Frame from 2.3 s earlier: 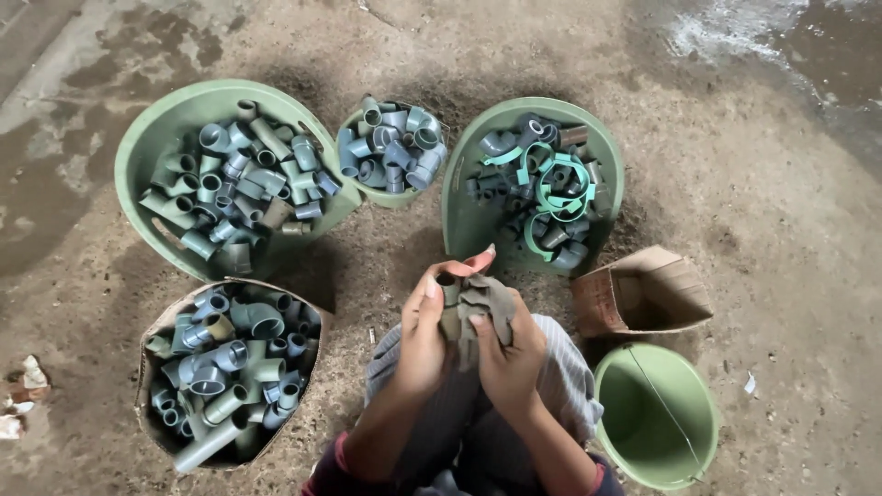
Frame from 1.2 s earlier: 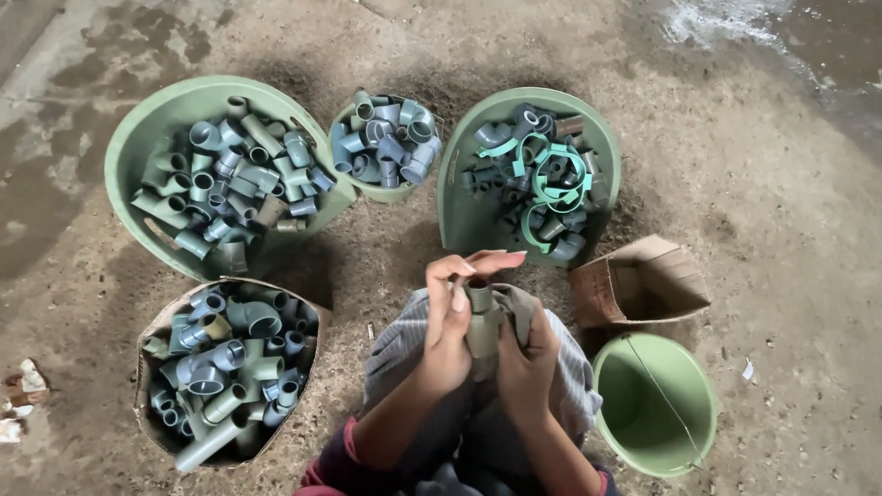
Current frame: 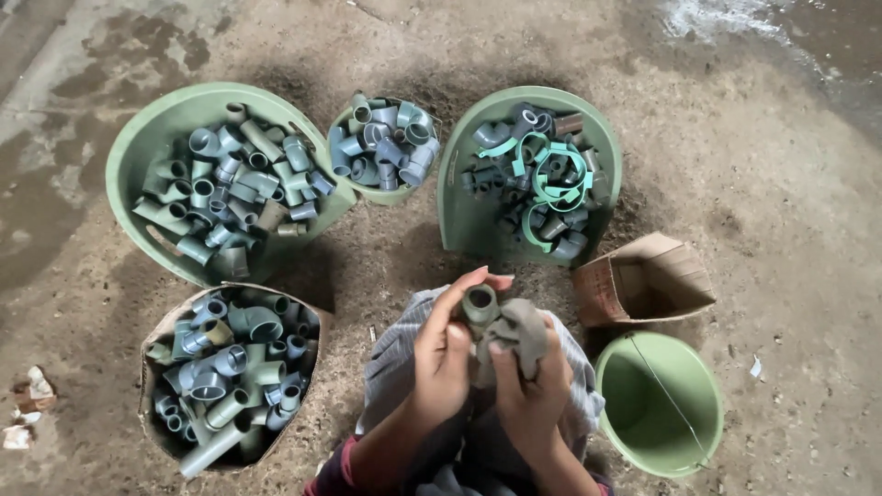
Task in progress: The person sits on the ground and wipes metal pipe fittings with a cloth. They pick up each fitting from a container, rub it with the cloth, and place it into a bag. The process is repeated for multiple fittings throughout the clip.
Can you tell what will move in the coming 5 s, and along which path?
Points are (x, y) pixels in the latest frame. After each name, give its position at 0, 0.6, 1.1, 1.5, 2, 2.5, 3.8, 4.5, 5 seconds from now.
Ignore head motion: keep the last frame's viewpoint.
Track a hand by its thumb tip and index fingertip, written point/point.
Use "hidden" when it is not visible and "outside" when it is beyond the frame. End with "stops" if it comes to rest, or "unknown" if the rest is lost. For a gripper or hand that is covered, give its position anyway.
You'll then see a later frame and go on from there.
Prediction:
grey-brown wiping cloth: (518, 335) (514, 320) (522, 278) (499, 312) (509, 293) (546, 286) (512, 340) (515, 333) (500, 305)
small olive-green pipe fitting: (480, 309) (482, 308) (488, 321) (471, 326) (478, 303) (464, 263) (485, 288) (482, 281) (479, 280)
left hand: (455, 326)/(483, 273) (470, 317)/(496, 285) (471, 336)/(498, 288) (450, 308)/(446, 292) (453, 283)/(471, 270) (425, 257)/(460, 241) (477, 297)/(479, 263) (467, 288)/(465, 255) (496, 294)/(487, 267)
right hand: (500, 344)/(522, 320) (525, 325)/(515, 313) (526, 279)/(514, 263) (526, 317)/(514, 320) (498, 305)/(509, 289) (528, 287)/(574, 279) (514, 308)/(520, 298) (520, 294)/(531, 285) (513, 300)/(527, 294)

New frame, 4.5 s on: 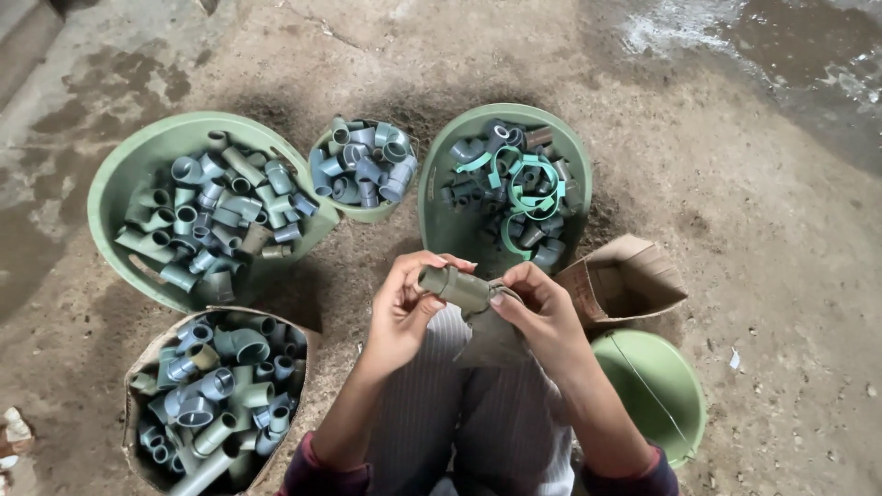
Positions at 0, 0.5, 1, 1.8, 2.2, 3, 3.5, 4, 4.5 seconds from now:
grey-brown wiping cloth: (493, 338) (476, 311) (394, 340) (266, 423) (264, 418) (544, 278) (549, 268) (550, 278) (542, 298)
small olive-green pipe fitting: (456, 288) (455, 288) (314, 298) (235, 429) (251, 439) stops
left hand: (442, 295)/(439, 264) (469, 299)/(459, 274) (298, 303)/(295, 275) (248, 430)/(239, 419) (268, 467)/(271, 462) (430, 246)/(412, 228) (421, 227)/(412, 204) (418, 244)/(406, 217) (412, 251)/(400, 227)
right hand: (496, 300)/(505, 290) (489, 306)/(501, 298) (410, 324)/(375, 299) (272, 424)/(251, 407) (258, 417)/(226, 404) (540, 280)/(566, 267) (545, 262)/(573, 248) (545, 268)/(568, 252) (543, 297)/(556, 276)

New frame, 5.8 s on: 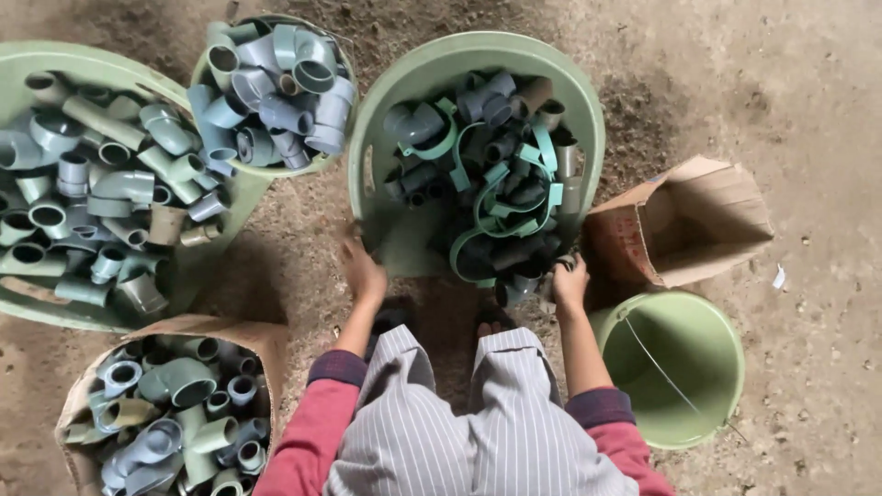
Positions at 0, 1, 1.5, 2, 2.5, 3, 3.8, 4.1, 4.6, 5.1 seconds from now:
grey-brown wiping cloth: (564, 265) (659, 245) (445, 415) (437, 443) (426, 469) (417, 492) (427, 450) outside (360, 486) (396, 453)
large blue-grey elbow fitting: hidden (551, 216) (397, 405) (409, 378) (389, 474) (381, 441) outside outside (373, 417) (345, 471)
left hand: (382, 250)/(360, 223) (522, 243)/(526, 168) (361, 413)/(388, 327) (368, 376)/(408, 317) outside/(359, 375) (266, 400)/(324, 354) outside/(292, 397) outside/(289, 393) (273, 416)/(350, 319) (221, 472)/(307, 365)
right hand: (559, 267)/(579, 255) (671, 254)/(704, 202) (444, 452)/(420, 360) outside/(393, 445) outside/(380, 472) outside/(426, 465) (474, 474)/(416, 436) outside outside/(360, 490) outside/(396, 432)

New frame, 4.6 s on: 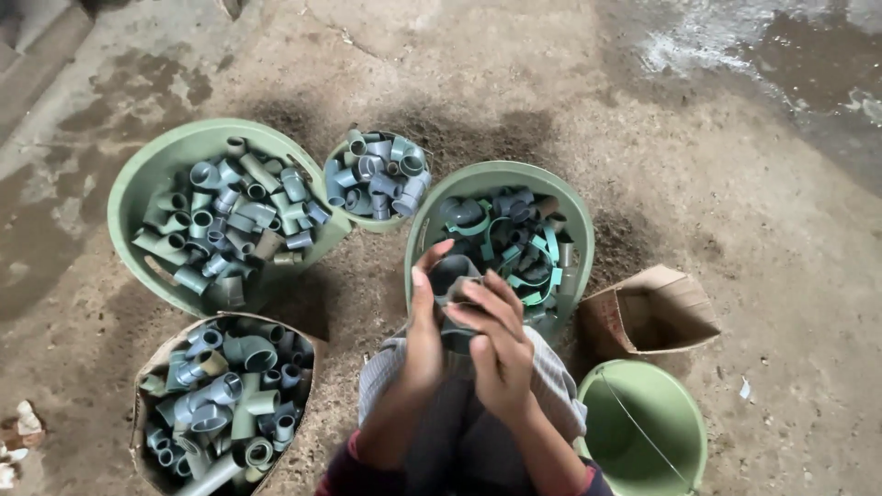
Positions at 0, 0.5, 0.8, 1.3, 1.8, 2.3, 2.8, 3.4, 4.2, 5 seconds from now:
grey-brown wiping cloth: (462, 291) (482, 274) (455, 277) (525, 263) (471, 286) (504, 281) (487, 318) (501, 302) (479, 299) (477, 300)
large blue-grey elbow fitting: (455, 298) (444, 306) (450, 305) (485, 299) (461, 304) (481, 304) (463, 326) (468, 310) (452, 309) (443, 311)
left hand: (415, 275)/(451, 250) (395, 284)/(437, 253) (421, 279)/(440, 246) (443, 305)/(473, 244) (425, 285)/(458, 264) (507, 312)/(466, 277) (451, 323)/(475, 261) (489, 323)/(441, 268) (433, 315)/(427, 275) (409, 299)/(425, 269)
right hand: (480, 336)/(454, 307) (504, 288)/(479, 275) (509, 281)/(479, 273) (546, 251)/(510, 258) (488, 309)/(469, 280) (525, 300)/(504, 274) (508, 330)/(490, 308) (509, 315)/(495, 312) (489, 313)/(476, 286) (484, 300)/(483, 300)

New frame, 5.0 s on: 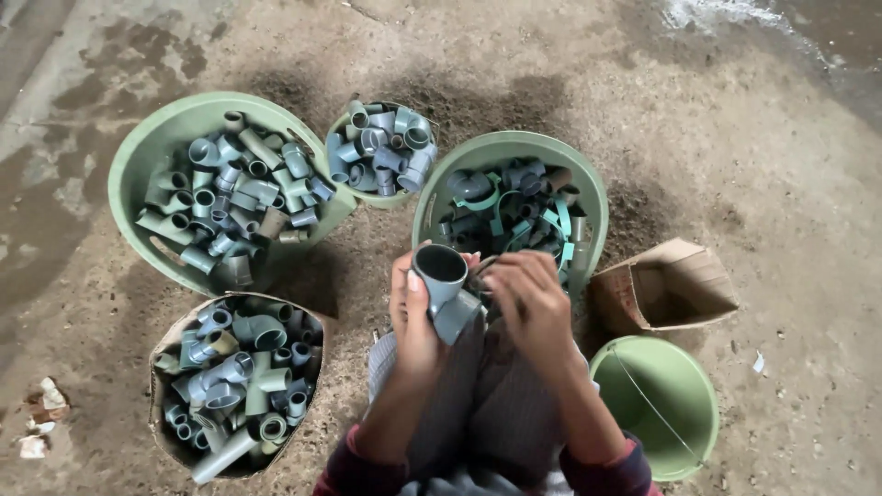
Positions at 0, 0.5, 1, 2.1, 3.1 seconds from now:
grey-brown wiping cloth: (482, 278) (560, 273) (484, 295) (486, 326) (515, 329)
large blue-grey elbow fitting: (446, 291) (447, 279) (451, 272) (464, 256) (494, 273)
left hand: (411, 279)/(427, 247) (400, 259)/(438, 224) (416, 253)/(435, 238) (479, 250)/(448, 218) (465, 265)/(465, 222)
right hand: (489, 278)/(488, 278) (573, 280)/(582, 269) (459, 330)/(467, 325) (480, 307)/(479, 303) (506, 328)/(517, 336)

